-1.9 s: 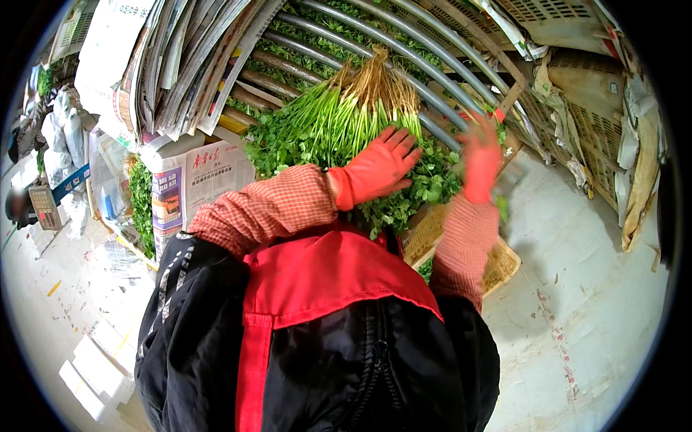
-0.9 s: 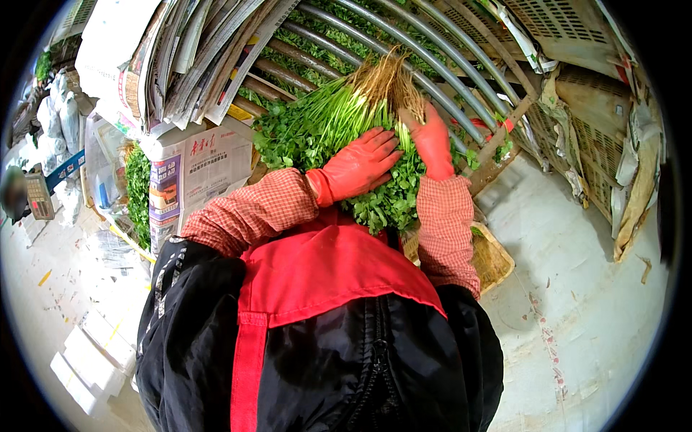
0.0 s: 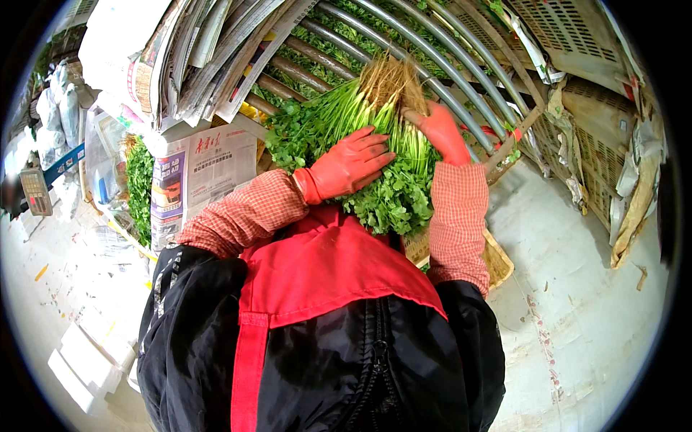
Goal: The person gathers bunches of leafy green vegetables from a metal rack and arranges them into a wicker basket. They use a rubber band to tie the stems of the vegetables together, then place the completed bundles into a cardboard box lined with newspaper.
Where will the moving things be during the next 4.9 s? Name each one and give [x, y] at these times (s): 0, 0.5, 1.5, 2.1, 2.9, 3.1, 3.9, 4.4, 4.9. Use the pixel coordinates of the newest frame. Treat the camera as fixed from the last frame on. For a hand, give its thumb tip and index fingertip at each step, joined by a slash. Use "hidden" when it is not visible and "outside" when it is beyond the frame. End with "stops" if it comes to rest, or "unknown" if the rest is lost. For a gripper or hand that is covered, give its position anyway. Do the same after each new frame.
large bunch of cilantro: [365, 135] [369, 136] [382, 150] [382, 156] [382, 151] [384, 154] [373, 143] [388, 137] [389, 150]
loose cilantro sprig: hidden hidden hidden hidden hidden hidden [373, 86] [311, 194] [555, 125]
left hand: [375, 172]/[394, 155] [378, 174]/[396, 161] [384, 115]/[367, 110] [371, 120]/[370, 113] [374, 102]/[371, 84] [373, 101]/[375, 89] [357, 99]/[347, 82] [378, 115]/[358, 86] [382, 110]/[358, 93]
right hand: [406, 114]/[408, 107] [416, 102]/[416, 95] [419, 121]/[423, 106] [423, 128]/[423, 114] [410, 110]/[411, 100] [412, 112]/[413, 99] [389, 92]/[391, 87] [330, 220]/[330, 215] [461, 107]/[469, 95]

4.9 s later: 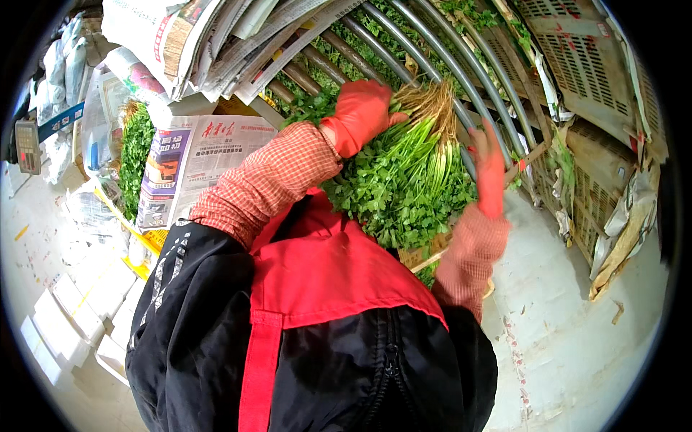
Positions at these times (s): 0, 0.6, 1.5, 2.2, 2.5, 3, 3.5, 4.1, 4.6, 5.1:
large bunch of cilantro: [402, 160] [393, 155] [396, 164] [433, 142] [453, 221] [424, 157] [418, 158] [129, 113] [170, 98] [157, 108]
left hand: [402, 120]/[381, 99] [400, 150]/[406, 120] [397, 124]/[394, 108] [396, 219]/[437, 133] [446, 241]/[461, 182] [409, 150]/[385, 127] [402, 166]/[385, 136] [117, 126]/[119, 116] [161, 106]/[166, 114] [151, 129]/[142, 125]
right hand: [479, 131]/[486, 120] [439, 110]/[450, 109] [412, 105]/[412, 94] [436, 203]/[436, 195] [491, 178]/[491, 159] [456, 96]/[464, 89] [428, 157]/[450, 136] [100, 128]/[99, 91] [151, 100]/[153, 76] [157, 111]/[152, 94]

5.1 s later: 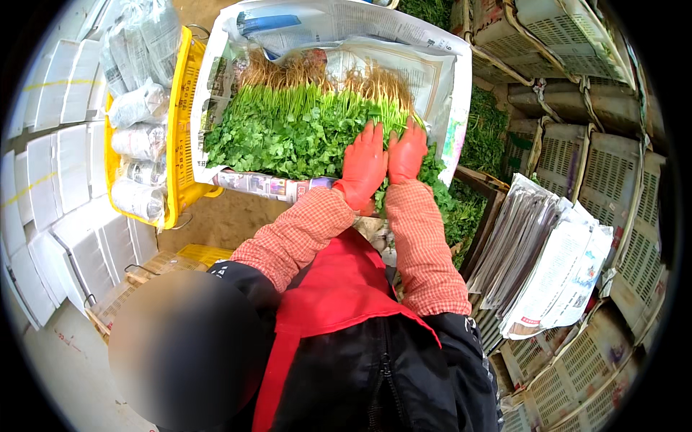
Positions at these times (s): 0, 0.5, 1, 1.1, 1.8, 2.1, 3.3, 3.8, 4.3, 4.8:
large bunch of cilantro: [391, 127] [389, 143] [389, 140] [388, 138] [385, 137] [379, 133] [384, 141] stops
left hand: [383, 153]/[376, 127] [360, 145]/[367, 129] [361, 150]/[368, 130] [363, 152]/[370, 130] [375, 145]/[371, 121] [349, 137]/[345, 109] [298, 115]/[284, 112] [277, 111]/[269, 111] [268, 108]/[259, 99] [396, 105]/[376, 98]
right hand: [390, 133]/[409, 118] [408, 161]/[424, 144] [396, 170]/[409, 157] [400, 161]/[411, 146] [390, 115]/[400, 95] [369, 117]/[374, 103] [537, 300]/[545, 286] [538, 297]/[546, 282] [555, 304]/[564, 292] [524, 270]/[533, 256]

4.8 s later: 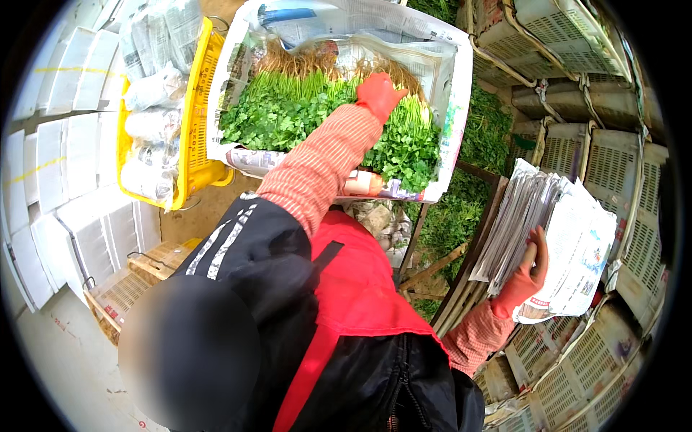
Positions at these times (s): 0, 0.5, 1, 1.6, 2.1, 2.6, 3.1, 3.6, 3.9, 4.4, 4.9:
small bunch of cilantro: hidden [412, 119] [398, 107] [380, 137] [319, 107] [344, 180] [349, 192] [376, 179] [372, 180] [300, 139] [319, 102]
single cilantro stem: hidden hidden hidden hidden [275, 140] [275, 140] [307, 143] [361, 148] hidden hidden hidden
left hand: [402, 94]/[383, 88] [392, 85]/[382, 78] [376, 62]/[398, 82] [398, 93]/[411, 109] [289, 54]/[321, 53] [281, 139]/[289, 147] [331, 152]/[323, 153] [372, 151]/[373, 152] [405, 116]/[409, 125] [281, 86]/[307, 89] [306, 112]/[294, 93]
right hand: [532, 244]/[539, 229] [419, 115]/[421, 108] [409, 87]/[410, 86] [405, 151]/[400, 149] [364, 42]/[334, 47] [370, 151]/[361, 157] [354, 186]/[351, 172] [381, 146]/[382, 145] [392, 175]/[390, 177] [312, 77]/[303, 96] [321, 77]/[324, 67]

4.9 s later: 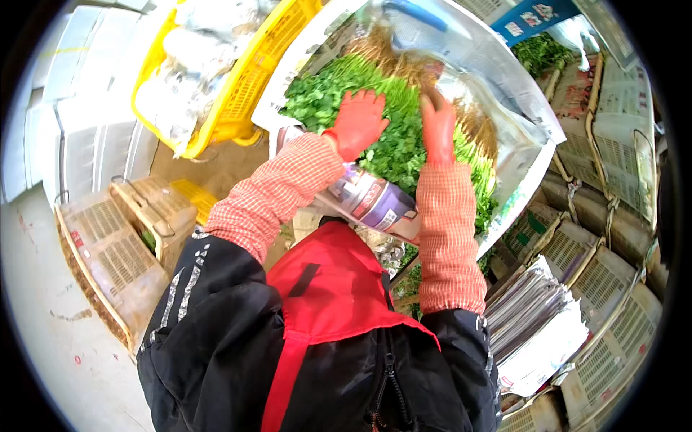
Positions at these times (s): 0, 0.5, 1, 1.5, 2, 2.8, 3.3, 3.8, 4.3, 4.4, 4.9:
small bunch of cilantro: [405, 121] [427, 140] [427, 140] [427, 140] [427, 140] [427, 140] [427, 140] hidden hidden hidden hidden
newspaper sheet: [546, 348] [546, 348] [541, 349] [547, 359] [509, 343] [461, 223] [438, 233] [440, 263] [431, 114] [425, 115] [413, 124]
left hand: [385, 122]/[382, 95] [382, 117]/[382, 92] [444, 135]/[449, 120] [481, 351]/[486, 349] [505, 304]/[503, 294] [493, 157]/[489, 137] [452, 234]/[432, 223] [494, 255]/[472, 242] [337, 28]/[334, 26] [332, 32]/[326, 28] [382, 107]/[394, 78]
right hand: [420, 97]/[424, 86] [456, 259]/[463, 243] [518, 362]/[526, 365] [526, 367]/[528, 368] [481, 333]/[493, 332] [459, 288]/[464, 276] [416, 244]/[425, 237] [473, 282]/[469, 277] [509, 197]/[505, 199] [504, 190]/[505, 192] [454, 156]/[477, 138]

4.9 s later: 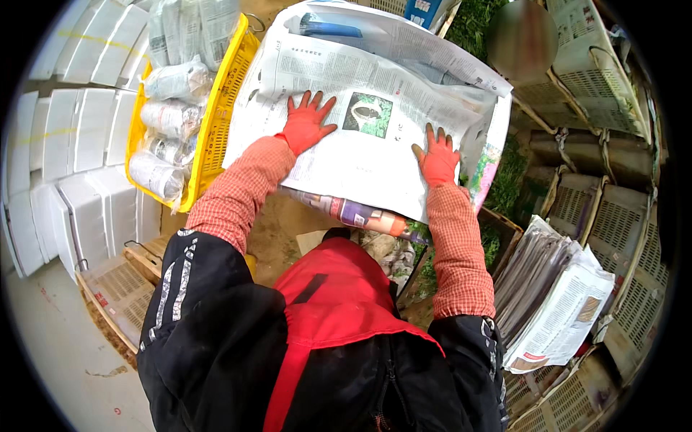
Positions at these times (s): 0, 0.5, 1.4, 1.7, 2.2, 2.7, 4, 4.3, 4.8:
newspaper sheet: [365, 130] [380, 133] hidden hidden hidden hidden hidden hidden hidden
left hand: [332, 124]/[334, 95] [321, 106]/[320, 86] [440, 366]/[450, 369] [440, 359]/[450, 362] [447, 354]/[457, 357] [348, 400]/[345, 407] [291, 374]/[281, 378] [296, 377]/[288, 376] [299, 379]/[292, 379]
right hand: [414, 146]/[429, 121] [434, 159]/[449, 143] [306, 360]/[307, 360] [280, 356]/[278, 358] [272, 361]/[266, 369] [277, 367]/[271, 369] [280, 370]/[280, 367] [295, 376]/[294, 372] [281, 359]/[279, 358]

